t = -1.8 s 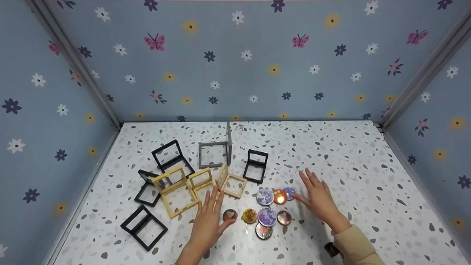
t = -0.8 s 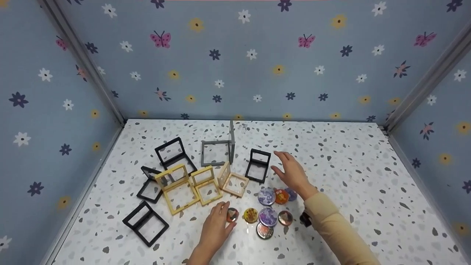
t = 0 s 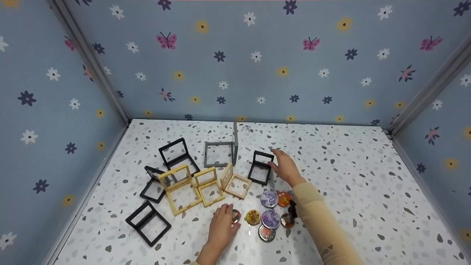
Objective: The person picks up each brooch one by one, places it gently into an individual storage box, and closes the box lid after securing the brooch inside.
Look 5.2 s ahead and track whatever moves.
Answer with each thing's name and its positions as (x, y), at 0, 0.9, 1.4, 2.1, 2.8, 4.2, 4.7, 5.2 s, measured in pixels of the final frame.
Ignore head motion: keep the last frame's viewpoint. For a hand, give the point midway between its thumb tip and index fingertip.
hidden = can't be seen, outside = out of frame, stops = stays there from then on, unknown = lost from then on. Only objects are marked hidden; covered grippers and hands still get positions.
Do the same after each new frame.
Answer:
small black display box: (261, 168) (261, 168) (262, 168) (266, 172) (269, 174) (274, 172) stops
dark round picture brooch: (235, 216) (236, 216) (236, 215) (241, 210) (253, 195) (267, 178) stops
left hand: (231, 210) (231, 211) (231, 211) (236, 206) (248, 192) (263, 175) stops
right hand: (264, 152) (265, 153) (266, 154) (271, 158) (275, 161) stops

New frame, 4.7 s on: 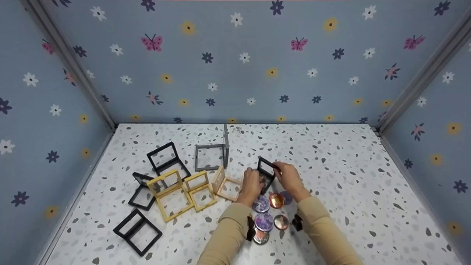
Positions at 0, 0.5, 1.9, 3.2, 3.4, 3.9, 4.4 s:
left hand: (256, 177) (257, 178) (246, 182) stops
right hand: (268, 163) (268, 163) (267, 164) (259, 179) (256, 182) (256, 185) (256, 187)

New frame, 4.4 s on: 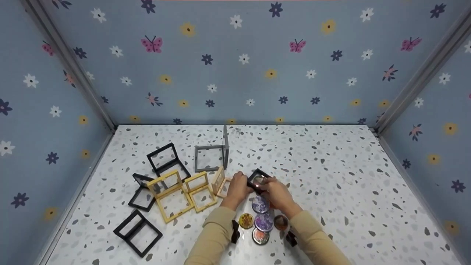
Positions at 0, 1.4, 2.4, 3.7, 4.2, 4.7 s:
small black display box: (258, 180) (257, 180) (264, 179) (288, 178) (295, 179) (306, 180)
dark round picture brooch: (259, 180) (258, 180) (264, 179) (289, 178) (296, 179) (306, 180)
small beige display box: (222, 185) hidden (228, 187) (231, 193) (233, 196) (233, 198)
left hand: (244, 183) (231, 173) (212, 180) (214, 181) (216, 183) (216, 184)
right hand: (256, 188) (249, 185) (259, 182) (284, 180) (294, 182) (303, 183)

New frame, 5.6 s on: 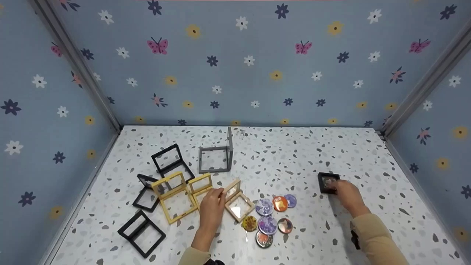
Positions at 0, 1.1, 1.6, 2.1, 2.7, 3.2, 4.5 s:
small black display box: (329, 183) (348, 185) (352, 186) stops
dark round picture brooch: (330, 183) (348, 184) (353, 185) stops
right hand: (326, 184) (346, 187) (352, 188) (346, 186) (318, 189) (295, 197) (282, 198)

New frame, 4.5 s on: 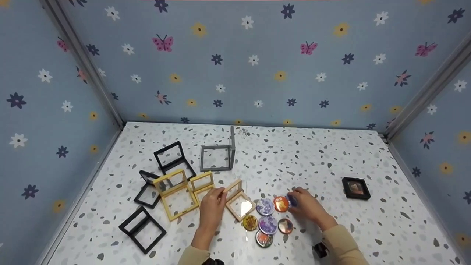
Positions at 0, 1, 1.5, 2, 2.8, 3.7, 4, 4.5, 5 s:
small blue-violet round brooch: (292, 200) (297, 207) (282, 208) (265, 210) (248, 207) (240, 203) stops
right hand: (283, 198) (289, 204) (275, 205) (257, 208) (239, 204) (233, 200) (232, 201) (236, 200) (244, 201)

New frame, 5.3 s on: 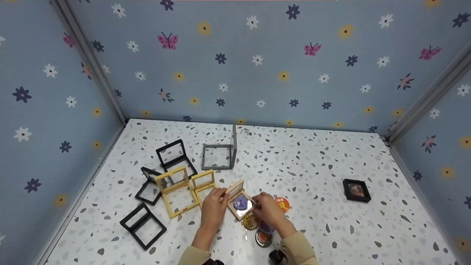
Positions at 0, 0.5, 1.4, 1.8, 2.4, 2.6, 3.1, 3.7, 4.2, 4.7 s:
left hand: (224, 188) (226, 191) (234, 206) (235, 208) (236, 210) (237, 209) (237, 209) (227, 198) (205, 182) (194, 175)
right hand: (246, 202) (246, 203) (247, 204) (247, 204) (246, 202) (246, 202) (247, 201) (243, 206) (237, 209) (237, 208)

